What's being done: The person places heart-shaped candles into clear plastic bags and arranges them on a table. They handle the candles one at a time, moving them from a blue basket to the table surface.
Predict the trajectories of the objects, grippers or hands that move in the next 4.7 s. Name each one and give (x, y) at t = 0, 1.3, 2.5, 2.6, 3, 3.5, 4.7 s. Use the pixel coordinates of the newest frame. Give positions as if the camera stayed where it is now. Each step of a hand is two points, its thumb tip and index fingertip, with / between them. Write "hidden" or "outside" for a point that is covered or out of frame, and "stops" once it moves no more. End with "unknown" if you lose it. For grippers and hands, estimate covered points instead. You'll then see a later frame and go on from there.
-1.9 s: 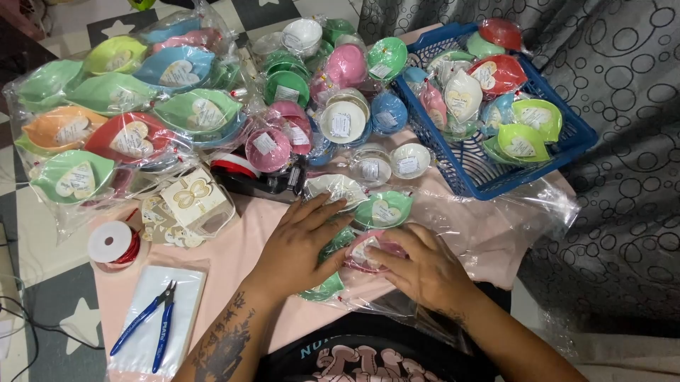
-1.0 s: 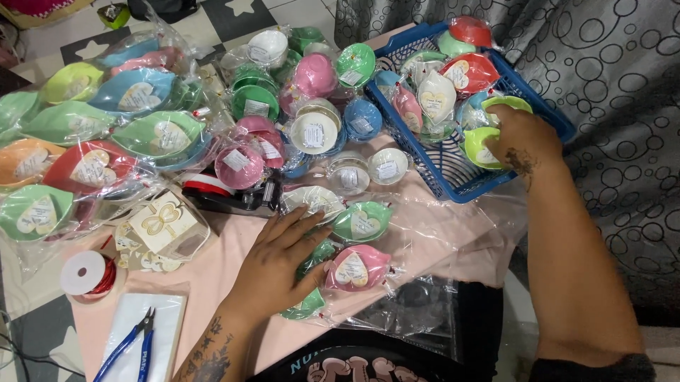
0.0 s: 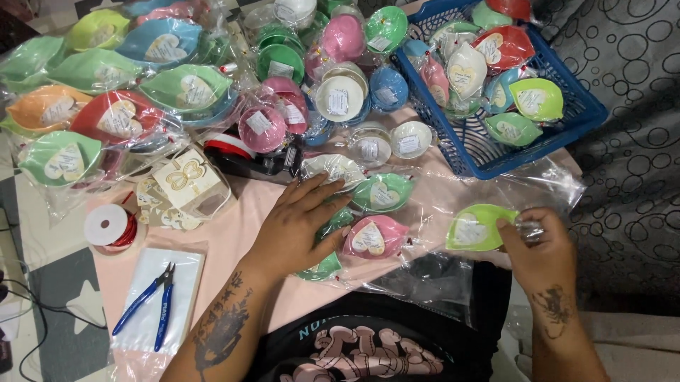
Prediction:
lime green leaf-shaped dish in wrapper: (479, 228) (463, 245) (406, 281) (408, 279) (397, 277) (381, 282) (391, 263)
left hand: (345, 231)/(350, 198) (351, 355)/(365, 316) (361, 340)/(369, 302) (358, 337)/(368, 304) (364, 350)/(377, 323) (367, 348)/(379, 313) (392, 304)/(408, 295)
right hand: (500, 223)/(513, 224) (496, 257)/(493, 237) (443, 304)/(435, 281) (442, 295)/(437, 278) (427, 298)/(430, 290) (412, 304)/(402, 270) (401, 277)/(406, 254)

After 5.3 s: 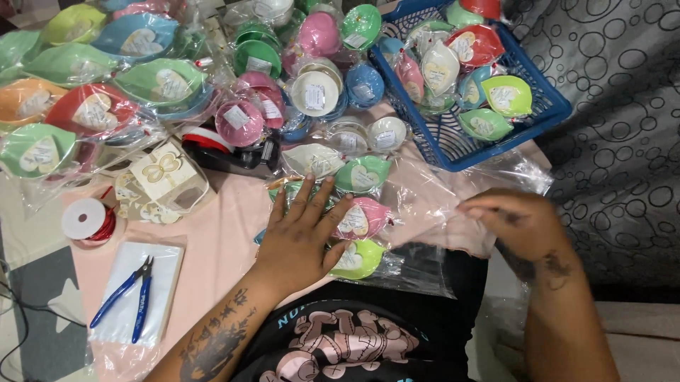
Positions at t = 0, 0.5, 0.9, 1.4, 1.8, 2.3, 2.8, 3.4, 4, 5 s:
mint green leaf-shaped dish in wrapper: (484, 125) (475, 122) (476, 112) (493, 123) (478, 184) (444, 248) (394, 252) (368, 259) (366, 263) (348, 263)
left hand: (348, 243)/(350, 198) (348, 240)/(352, 197) (349, 241)/(351, 197) (349, 242)/(351, 197) (347, 241)/(350, 199) (346, 242)/(348, 198) (345, 238)/(349, 197) (346, 239)/(350, 197) (365, 259)/(371, 203) (350, 237)/(352, 189)
right hand: (472, 215)/(464, 208) (476, 143)/(483, 125) (472, 127)/(478, 132) (477, 126)/(492, 109) (474, 196)/(499, 145) (453, 242)/(439, 225) (412, 249)/(402, 224) (403, 263)/(393, 236) (401, 252)/(395, 231) (532, 100)/(540, 91)

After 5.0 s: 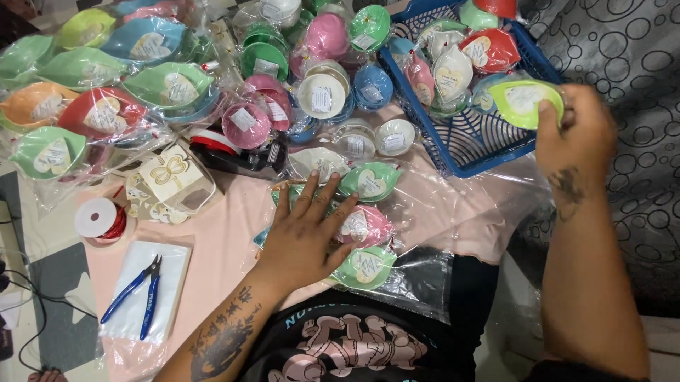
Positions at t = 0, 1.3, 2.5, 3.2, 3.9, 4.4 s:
lime green leaf-shaped dish in wrapper: (526, 103) (407, 256) (367, 272) (362, 271) (352, 274) (353, 273)
left hand: (353, 243)/(356, 195) (349, 246)/(355, 206) (344, 272)/(351, 230) (319, 275)/(320, 262) (347, 278)/(351, 246) (349, 231)/(343, 187)
right hand: (546, 105)/(555, 96) (435, 257)/(425, 230) (402, 293)/(394, 268) (399, 290)/(403, 279) (389, 286)/(381, 279) (466, 230)/(460, 222)

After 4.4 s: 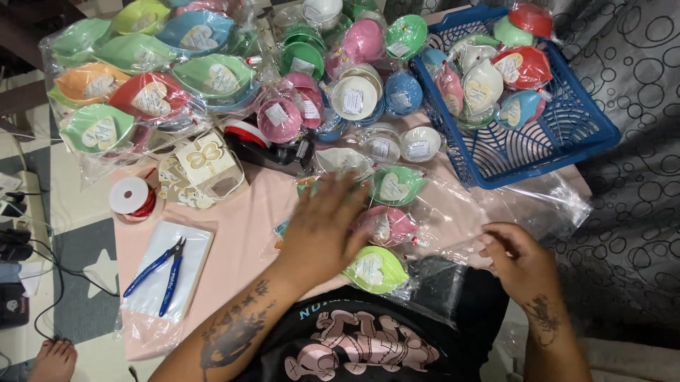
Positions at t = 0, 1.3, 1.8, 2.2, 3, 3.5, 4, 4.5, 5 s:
lime green leaf-shaped dish in wrapper: (375, 270) (381, 290) (386, 289) (370, 301) (352, 284) stops
pink leaf-shaped dish in wrapper: (387, 227) (386, 244) (387, 245) (367, 255) (338, 241) stops
large clear plastic bag of leaf dishes: (382, 226) (377, 242) (378, 243) (359, 254) (347, 238) (336, 241) (335, 244) (325, 249) (326, 249)
left hand: (375, 228)/(371, 185) (271, 243)/(276, 246) (280, 234)/(285, 243) (262, 262)/(266, 269) (321, 237)/(312, 191) (325, 234)/(312, 187) (322, 283)/(299, 230) (282, 299)/(260, 252) (286, 298)/(266, 251)
right hand: (487, 240)/(481, 232) (463, 191)/(437, 198) (459, 207)/(460, 216) (427, 197)/(426, 208) (443, 198)/(426, 197) (397, 232)/(387, 212) (403, 263)/(392, 237) (382, 265)/(369, 243) (383, 276)/(370, 247)

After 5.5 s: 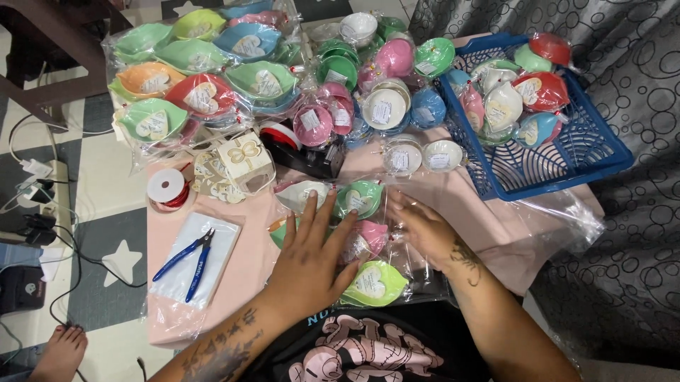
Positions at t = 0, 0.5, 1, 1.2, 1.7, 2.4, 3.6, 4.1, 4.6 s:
left hand: (361, 263)/(354, 212) (373, 239)/(363, 191) (349, 237)/(326, 192) (350, 237)/(325, 193) (370, 247)/(349, 195) (377, 249)/(361, 198) (372, 237)/(353, 191) (370, 237)/(354, 191) (374, 243)/(357, 192)
right hand: (393, 207)/(389, 184) (393, 203)/(380, 187) (381, 206)/(369, 187) (395, 214)/(385, 190) (391, 235)/(379, 212) (389, 253)/(390, 223) (395, 285)/(408, 281) (398, 293)/(397, 277) (394, 272)/(388, 266)

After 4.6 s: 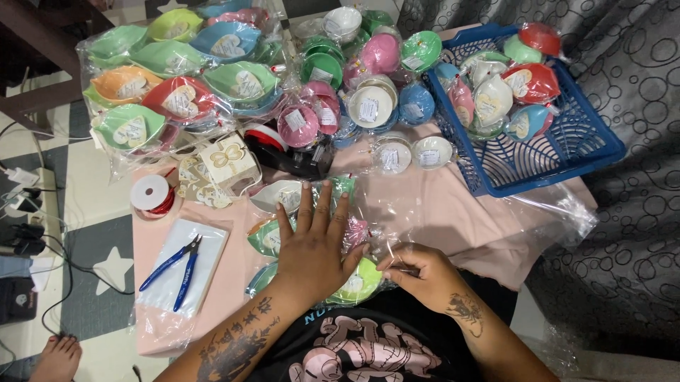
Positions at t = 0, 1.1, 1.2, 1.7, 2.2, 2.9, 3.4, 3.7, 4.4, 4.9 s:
white leaf-shaped dish in wrapper: (491, 100) (491, 100) (491, 100) (494, 98) (480, 106) (422, 205) (371, 202) (373, 202) stops
light pink leaf-shaped dish in wrapper: (461, 103) (461, 103) (461, 103) (461, 103) (461, 103) (461, 103) (461, 103) (461, 103) (461, 96) (497, 121)
left hand: (364, 244)/(344, 193) (366, 242)/(352, 192) (366, 243)/(355, 193) (368, 243)/(355, 192) (367, 242)/(353, 191) (366, 242)/(350, 193) (368, 249)/(352, 195) (366, 238)/(359, 187) stops
right hand: (385, 273)/(379, 268) (372, 225)/(364, 224) (374, 220)/(368, 216) (513, 104)/(514, 88) (492, 102)/(494, 62) (431, 202)/(427, 189) (379, 200)/(396, 180) (392, 207)/(401, 193) (462, 99)/(450, 54) (527, 99)/(528, 90)

